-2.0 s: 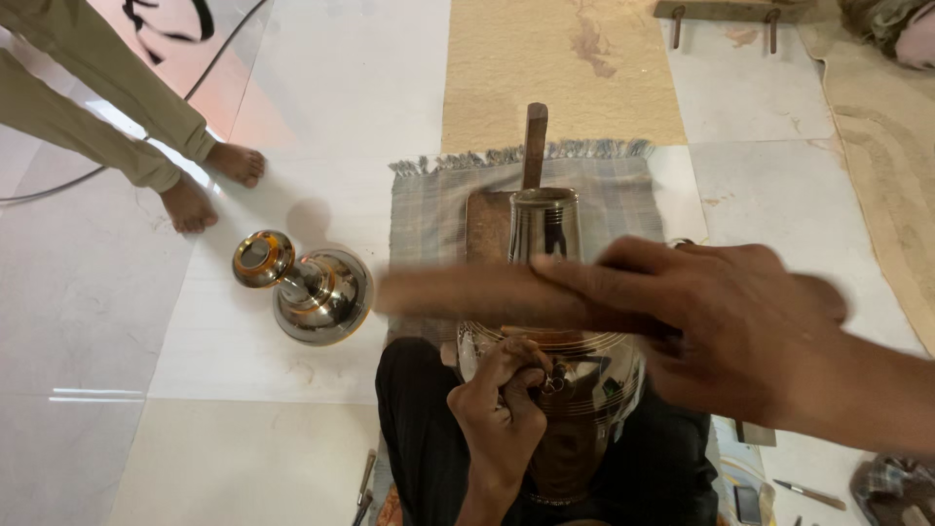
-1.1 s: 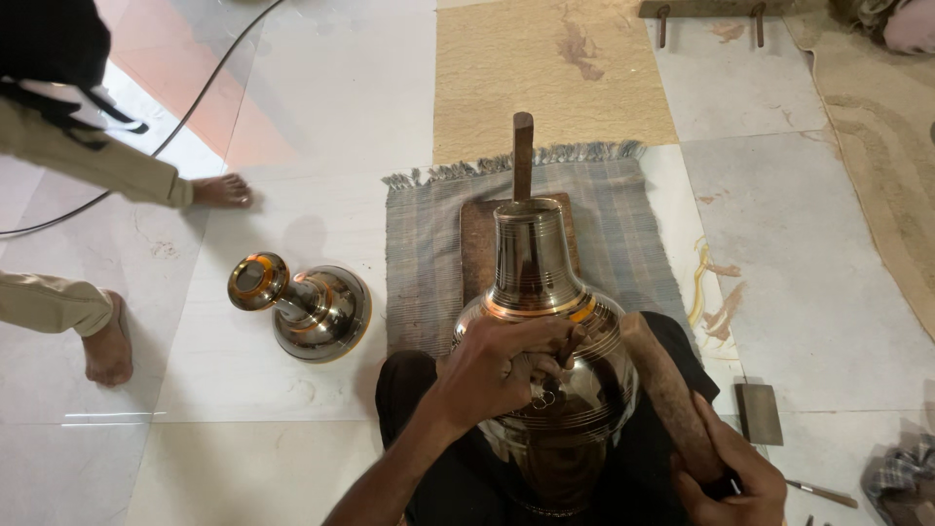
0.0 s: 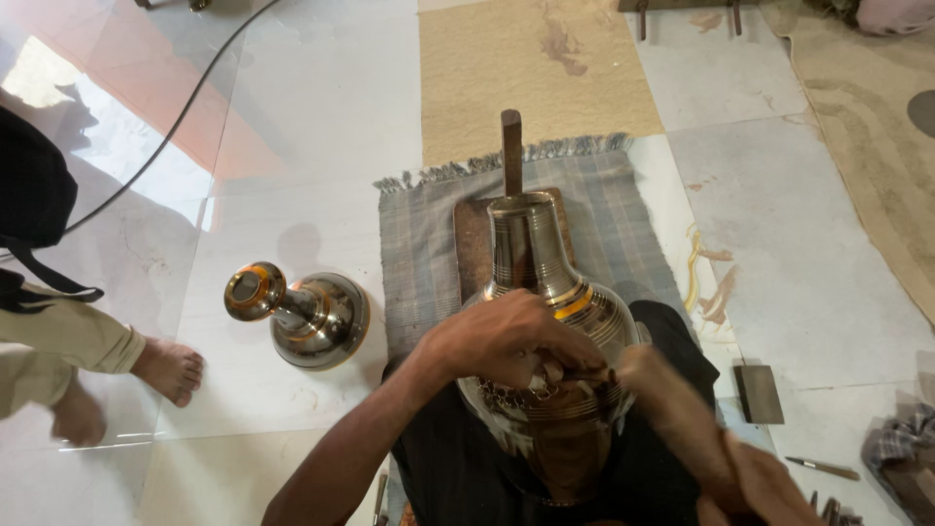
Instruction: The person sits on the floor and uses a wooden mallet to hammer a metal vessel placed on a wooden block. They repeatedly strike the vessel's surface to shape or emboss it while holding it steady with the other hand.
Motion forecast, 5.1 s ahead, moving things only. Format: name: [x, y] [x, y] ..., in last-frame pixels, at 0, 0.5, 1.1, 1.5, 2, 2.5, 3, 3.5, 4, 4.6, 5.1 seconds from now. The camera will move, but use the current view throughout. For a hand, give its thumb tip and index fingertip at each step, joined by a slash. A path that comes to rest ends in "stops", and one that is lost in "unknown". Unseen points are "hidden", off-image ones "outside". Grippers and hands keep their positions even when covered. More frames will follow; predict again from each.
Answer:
wooden mallet stick: [692, 432] [692, 332] [630, 288] [616, 274] [677, 345] [675, 400] [747, 434] [697, 354] [634, 271] [587, 245] [696, 366]
small metal chisel: [596, 374] [559, 338] [529, 349] [550, 337] [565, 351] [592, 332] [605, 355] [582, 330] [533, 331] [529, 334] [573, 326]
left hand: [549, 361]/[599, 361] [525, 344]/[558, 328] [516, 351]/[526, 329] [535, 339]/[545, 313] [524, 364]/[569, 330] [558, 345]/[594, 310] [560, 351]/[618, 340] [546, 347]/[590, 323] [522, 355]/[510, 297] [509, 355]/[511, 309] [540, 326]/[576, 308]
right hand: [722, 486]/[732, 432] [723, 395]/[698, 328] [693, 317]/[577, 269] [680, 328]/[612, 262] [714, 384]/[699, 308] [713, 440]/[711, 388] [708, 472]/[741, 420] [747, 415]/[749, 338] [707, 296]/[609, 238] [664, 301]/[582, 220] [741, 433]/[727, 358]

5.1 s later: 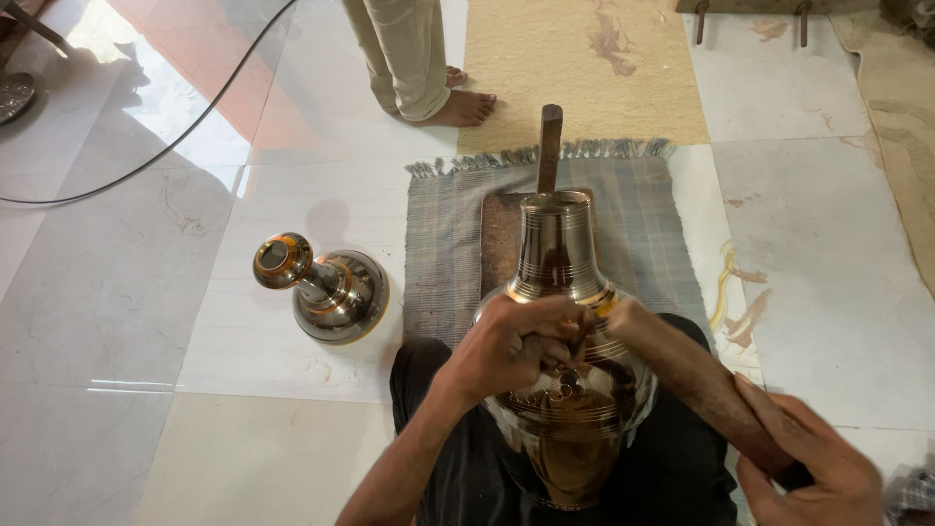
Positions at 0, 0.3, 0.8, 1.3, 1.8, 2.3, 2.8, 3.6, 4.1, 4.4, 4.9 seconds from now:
wooden mallet stick: [704, 389] [699, 414] [740, 312] [607, 260] [565, 271] [667, 321] [703, 399] [695, 401] [718, 301] [631, 270] [618, 253]
small metal chisel: [581, 336] [595, 343] [576, 332] [519, 342] [508, 346] [551, 349] [579, 364] [560, 325] [557, 335] [530, 329] [517, 347]
left hand: [548, 332]/[586, 318] [559, 355]/[605, 328] [542, 334]/[580, 314] [512, 354]/[505, 323] [507, 366]/[499, 324] [535, 342]/[549, 334] [556, 361]/[584, 362] [546, 341]/[559, 304] [556, 351]/[562, 311] [531, 333]/[523, 302] [514, 346]/[511, 334]
right hand: [743, 461]/[737, 384] [728, 475]/[736, 407] [760, 389]/[745, 307] [681, 299]/[563, 237] [641, 328]/[524, 239] [749, 370]/[677, 281] [759, 467]/[751, 393] [702, 465]/[718, 401] [758, 371]/[742, 276] [741, 321]/[644, 249] [655, 289]/[538, 276]

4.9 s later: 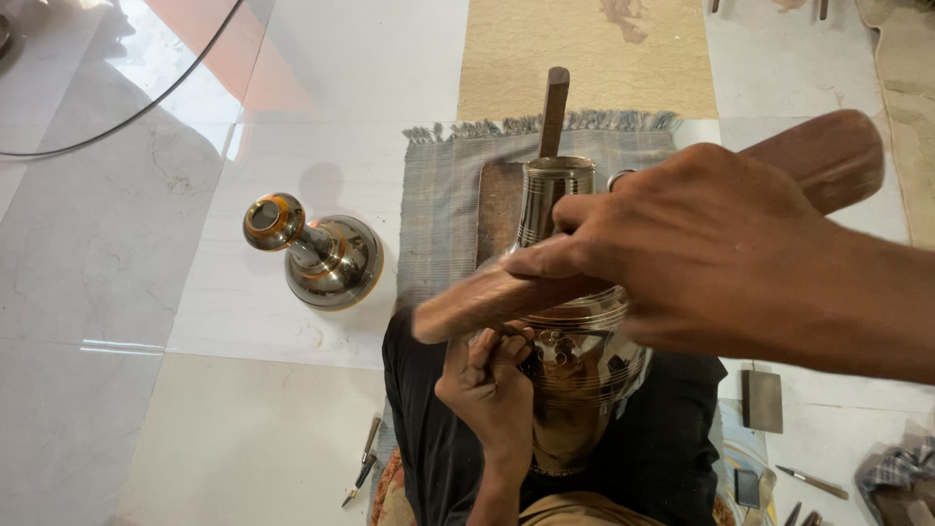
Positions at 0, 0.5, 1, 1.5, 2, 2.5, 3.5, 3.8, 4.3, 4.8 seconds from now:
wooden mallet stick: [621, 241] [610, 292] [714, 348] [798, 471] [680, 372] [673, 283] [592, 265] [616, 236] [543, 282] [687, 354]
small metal chisel: [511, 332] [533, 330] [561, 343] [589, 387] [531, 324] [535, 330] [508, 337] [506, 343] [517, 339] [515, 344]
left hand: [508, 330]/[505, 318] [521, 336]/[529, 311] [532, 340]/[569, 319] [537, 370]/[593, 376] [523, 324]/[529, 297] [532, 323]/[545, 306] [508, 350]/[506, 321] [517, 344]/[494, 327] [513, 347]/[514, 322] [538, 360]/[565, 335]
right hand: [656, 280]/[537, 262] [714, 339]/[612, 264] [798, 416]/[740, 327] [749, 481]/[746, 429] [705, 432]/[715, 365] [736, 347]/[696, 255] [650, 304]/[533, 251] [646, 278]/[550, 237] [621, 311]/[496, 259] [779, 404]/[714, 319]

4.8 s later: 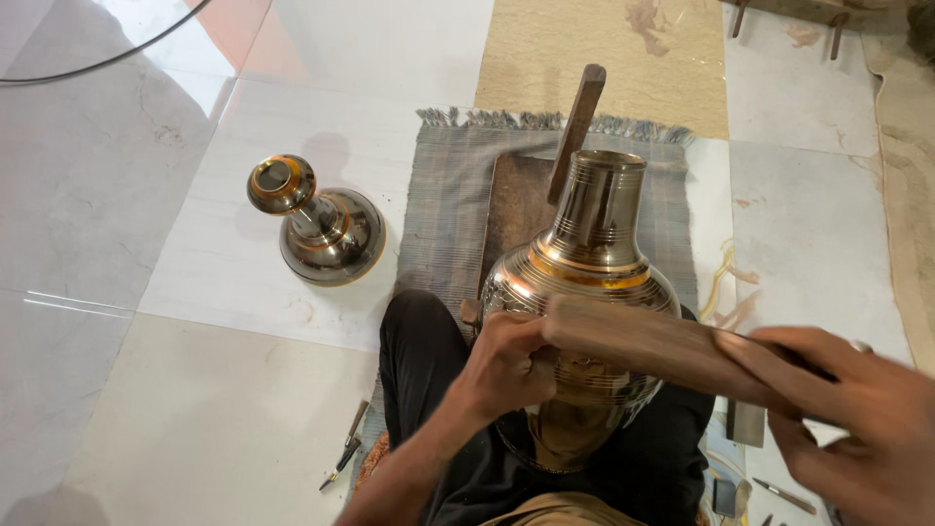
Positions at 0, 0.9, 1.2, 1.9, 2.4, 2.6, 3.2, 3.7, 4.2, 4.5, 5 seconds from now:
wooden mallet stick: [698, 359] [672, 375] [637, 275] [690, 262] [676, 255] [586, 261] [632, 298] [705, 362] [778, 510] [694, 420] [631, 299]
small metal chisel: [538, 335] [535, 343] [534, 330] [535, 340] [526, 345] [524, 348] [549, 347] [592, 375] [634, 403] [541, 331] [540, 350]
left hand: [551, 355]/[584, 331] [543, 348]/[531, 319] [530, 329]/[528, 305] [530, 339]/[522, 321] [539, 343]/[530, 335] [534, 345]/[524, 337] [540, 349]/[552, 320] [552, 353]/[600, 329] [588, 378]/[643, 392] [553, 337]/[549, 308] [535, 354]/[530, 331]
right hand: [782, 412]/[730, 327] [704, 433]/[711, 363] [706, 342]/[666, 243] [678, 301]/[547, 274] [669, 294]/[577, 255] [617, 302]/[519, 234] [671, 313]/[558, 282] [784, 430]/[750, 344] [726, 503]/[766, 458] [700, 477]/[725, 419] [697, 344]/[621, 274]

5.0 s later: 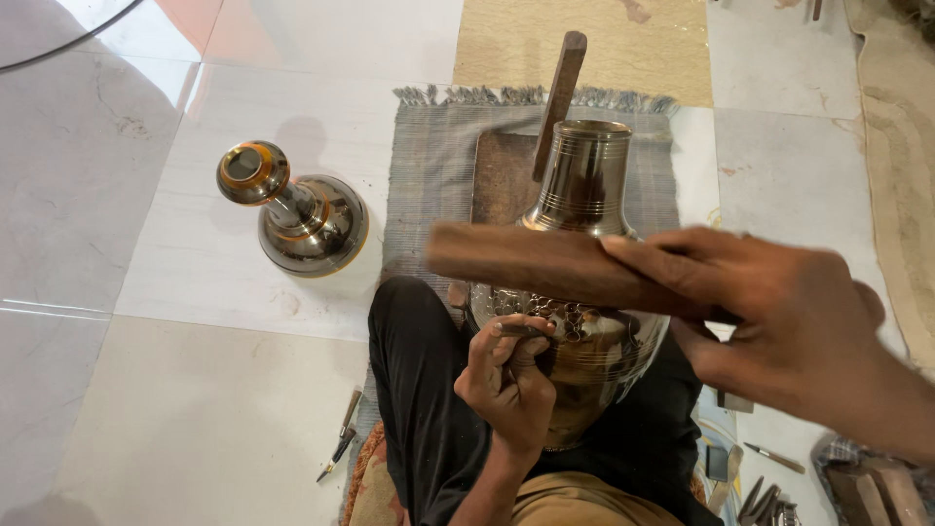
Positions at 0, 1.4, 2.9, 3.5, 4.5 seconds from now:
wooden mallet stick: [614, 276] [651, 296] [671, 359] [737, 470] [663, 336]
small metal chisel: [523, 330] [553, 319] [581, 319] [618, 374] [537, 341]
left hand: [519, 334]/[512, 311] [544, 310]/[561, 303] [574, 337]/[591, 302] [555, 354]/[639, 363] [532, 343]/[531, 318]
right hand: [680, 319]/[603, 250] [752, 351]/[690, 271] [678, 413]/[702, 345] [682, 451]/[705, 415] [692, 386]/[656, 302]

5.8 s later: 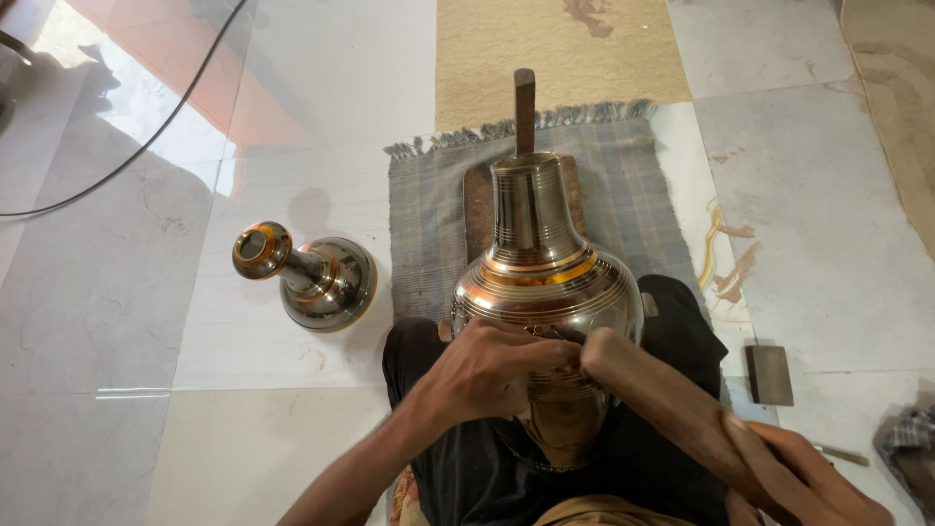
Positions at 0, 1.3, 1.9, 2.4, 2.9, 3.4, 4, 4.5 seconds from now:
wooden mallet stick: [692, 421] [672, 390] [656, 304] [610, 322] [698, 389] [691, 437] [680, 416] [688, 424]
small metal chisel: [562, 365] hidden [513, 357] [537, 363] [560, 369] [583, 375] [605, 363] [598, 363]
left hand: [528, 373]/[576, 351] [520, 367]/[558, 346] [515, 355]/[502, 338] [520, 364]/[523, 348] [527, 385]/[559, 345] [541, 373]/[592, 366] [547, 354]/[623, 356] [547, 356]/[612, 352]
right hand: [755, 486]/[735, 434] [717, 427]/[720, 400] [701, 343]/[609, 282] [696, 339]/[583, 300] [766, 433]/[756, 366] [722, 474]/[738, 424] [683, 479]/[706, 417] [709, 465]/[728, 408]

